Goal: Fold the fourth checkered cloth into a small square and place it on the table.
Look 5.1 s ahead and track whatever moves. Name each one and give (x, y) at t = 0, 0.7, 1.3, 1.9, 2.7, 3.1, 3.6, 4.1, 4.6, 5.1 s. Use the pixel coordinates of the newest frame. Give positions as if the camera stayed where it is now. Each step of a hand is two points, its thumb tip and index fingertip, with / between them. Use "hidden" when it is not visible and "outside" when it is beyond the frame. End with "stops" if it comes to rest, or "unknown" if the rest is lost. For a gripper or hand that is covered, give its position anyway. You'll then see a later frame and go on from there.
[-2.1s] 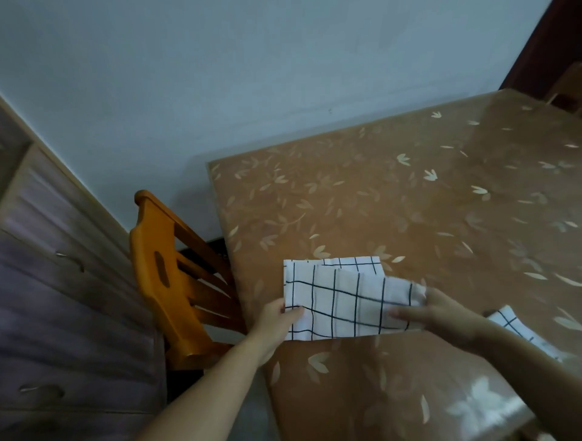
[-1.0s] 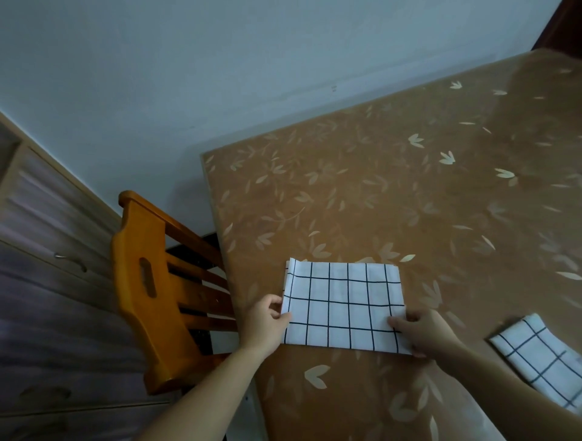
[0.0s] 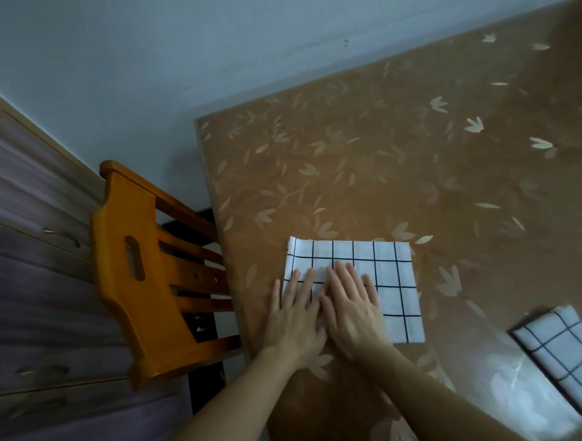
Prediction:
white checkered cloth: (353, 289) (349, 289) (351, 289) (350, 286) (334, 301) (353, 309) (359, 308) (353, 312) stops
left hand: (330, 311)/(322, 275) (348, 297)/(349, 270) (320, 294)/(321, 266) (337, 352)/(337, 330) (332, 333)/(342, 333) (329, 327)/(332, 322) (313, 309)/(314, 325) (309, 309)/(299, 337) (305, 311)/(288, 332) (346, 319)/(343, 286)
right hand: (325, 294)/(328, 266) (379, 299)/(385, 270) (341, 353)/(344, 339) (339, 339)/(346, 333) (356, 391)/(350, 340) (404, 359)/(410, 359) (390, 322)/(389, 322) (396, 327)/(393, 333) (393, 323)/(394, 332) (395, 319)/(404, 337)

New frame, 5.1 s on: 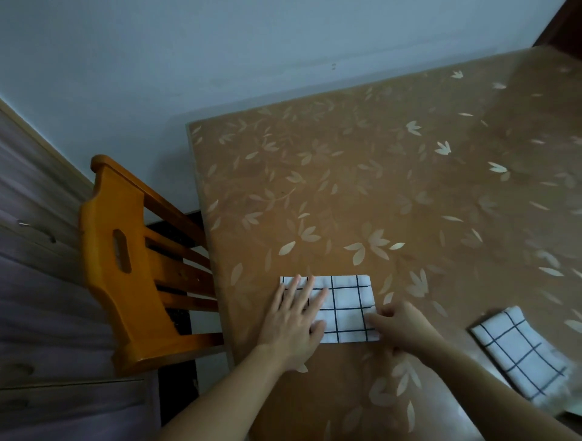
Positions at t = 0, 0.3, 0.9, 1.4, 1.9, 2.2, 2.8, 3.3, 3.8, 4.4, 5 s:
white checkered cloth: (330, 309) (325, 305) (317, 308) (323, 309) (331, 307) (332, 308) (355, 336) (363, 341) (364, 334) (364, 333) (371, 325)
left hand: (325, 315)/(324, 286) (326, 321)/(323, 287) (294, 314)/(287, 272) (316, 322)/(311, 282) (303, 302)/(310, 280) (299, 305)/(309, 281) (324, 359)/(333, 352) (340, 361)/(341, 327) (343, 350)/(337, 296) (340, 327)/(338, 288) (369, 341)/(367, 302)
right hand: (369, 315)/(377, 331) (314, 290)/(317, 267) (340, 298)/(347, 270) (340, 297)/(348, 274) (329, 365)/(329, 356) (316, 334)/(313, 326) (369, 373)/(368, 347) (386, 364)/(379, 369) (395, 349)/(393, 361) (395, 327)/(398, 352) (387, 319)/(397, 316)

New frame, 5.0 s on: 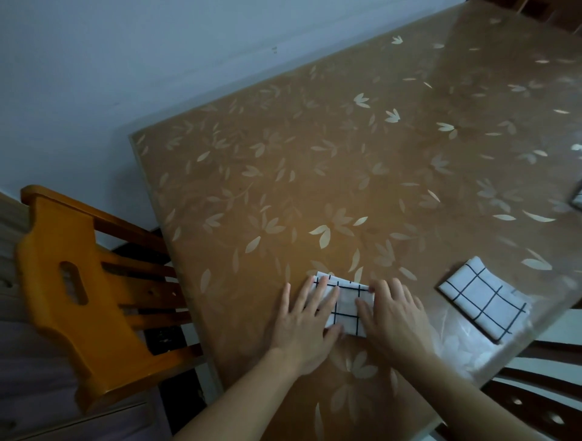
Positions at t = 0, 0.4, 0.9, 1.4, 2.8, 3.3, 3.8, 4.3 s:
white checkered cloth: (344, 304) (338, 301) (348, 305) (344, 304) (320, 301) (296, 379) (360, 408) (366, 384)
left hand: (344, 320)/(338, 282) (338, 320)/(338, 282) (347, 305)/(348, 271) (335, 306)/(331, 267) (320, 315)/(320, 307) (260, 361)/(259, 350) (357, 438)/(358, 428) (372, 436)/(354, 408)
right hand: (358, 295)/(368, 290) (337, 313)/(348, 281) (349, 310)/(360, 283) (364, 322)/(378, 324) (332, 325)/(329, 311) (332, 409)/(321, 412) outside/(399, 437) (404, 399)/(393, 385)

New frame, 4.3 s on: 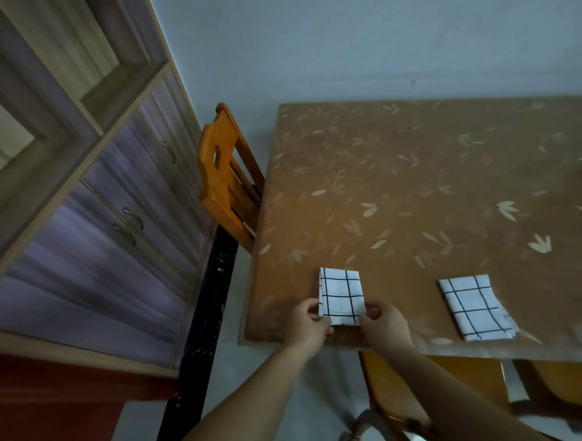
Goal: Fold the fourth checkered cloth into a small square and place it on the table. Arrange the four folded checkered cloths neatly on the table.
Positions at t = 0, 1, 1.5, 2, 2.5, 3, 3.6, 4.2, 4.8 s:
left hand: (327, 320)/(325, 304) (308, 328)/(301, 303) (481, 364)/(459, 322) outside outside outside outside outside outside
right hand: (362, 315)/(360, 307) (373, 322)/(385, 306) outside outside outside outside outside outside outside

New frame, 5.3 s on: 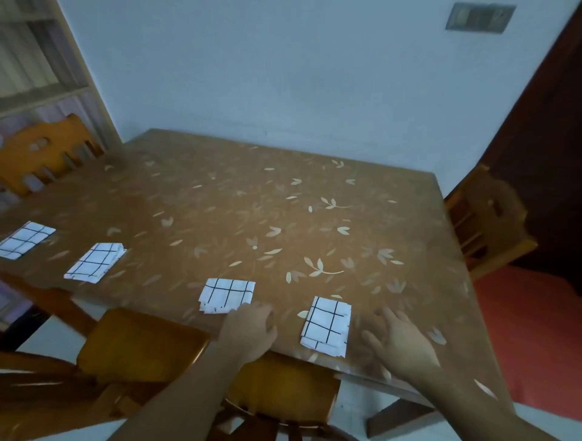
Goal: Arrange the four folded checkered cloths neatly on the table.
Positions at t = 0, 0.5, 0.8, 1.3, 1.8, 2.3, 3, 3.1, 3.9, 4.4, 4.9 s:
white checkered cloth: (226, 296) (226, 296) (226, 296) (226, 296) (226, 296) (226, 296) (223, 292) (220, 292) (214, 290) stops
left hand: (276, 319)/(277, 311) outside/(198, 385) outside/(83, 431) outside (72, 321)/(93, 293) (167, 281)/(176, 276) (198, 287)/(205, 284) (194, 282)/(207, 280) (192, 300)/(201, 284) (151, 257)/(165, 236) outside/(16, 241)
right hand: (364, 328)/(372, 315) outside/(353, 395) outside outside/(84, 405) (137, 324)/(178, 300) (203, 300)/(229, 292) (239, 306)/(237, 307) (223, 312)/(220, 318) (215, 312)/(217, 307) (202, 260)/(227, 239) (38, 302)/(99, 270)

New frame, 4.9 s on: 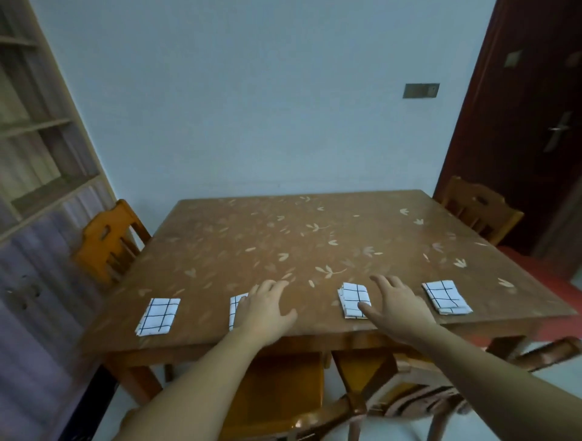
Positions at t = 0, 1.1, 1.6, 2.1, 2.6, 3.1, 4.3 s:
white checkered cloth: (237, 309) (237, 309) (237, 309) (245, 308) (260, 305) (254, 311) (254, 311)
left hand: (296, 304)/(289, 276) (134, 354)/(137, 324) (205, 309)/(202, 296) (234, 318)/(231, 313) (244, 314)/(244, 304) (157, 298)/(159, 288) (121, 312)/(125, 302)
right hand: (358, 298)/(370, 272) (210, 344)/(237, 311) (249, 299)/(268, 286) (258, 314)/(264, 323) (271, 312)/(276, 320) (209, 279)/(227, 269) (166, 307)/(180, 310)

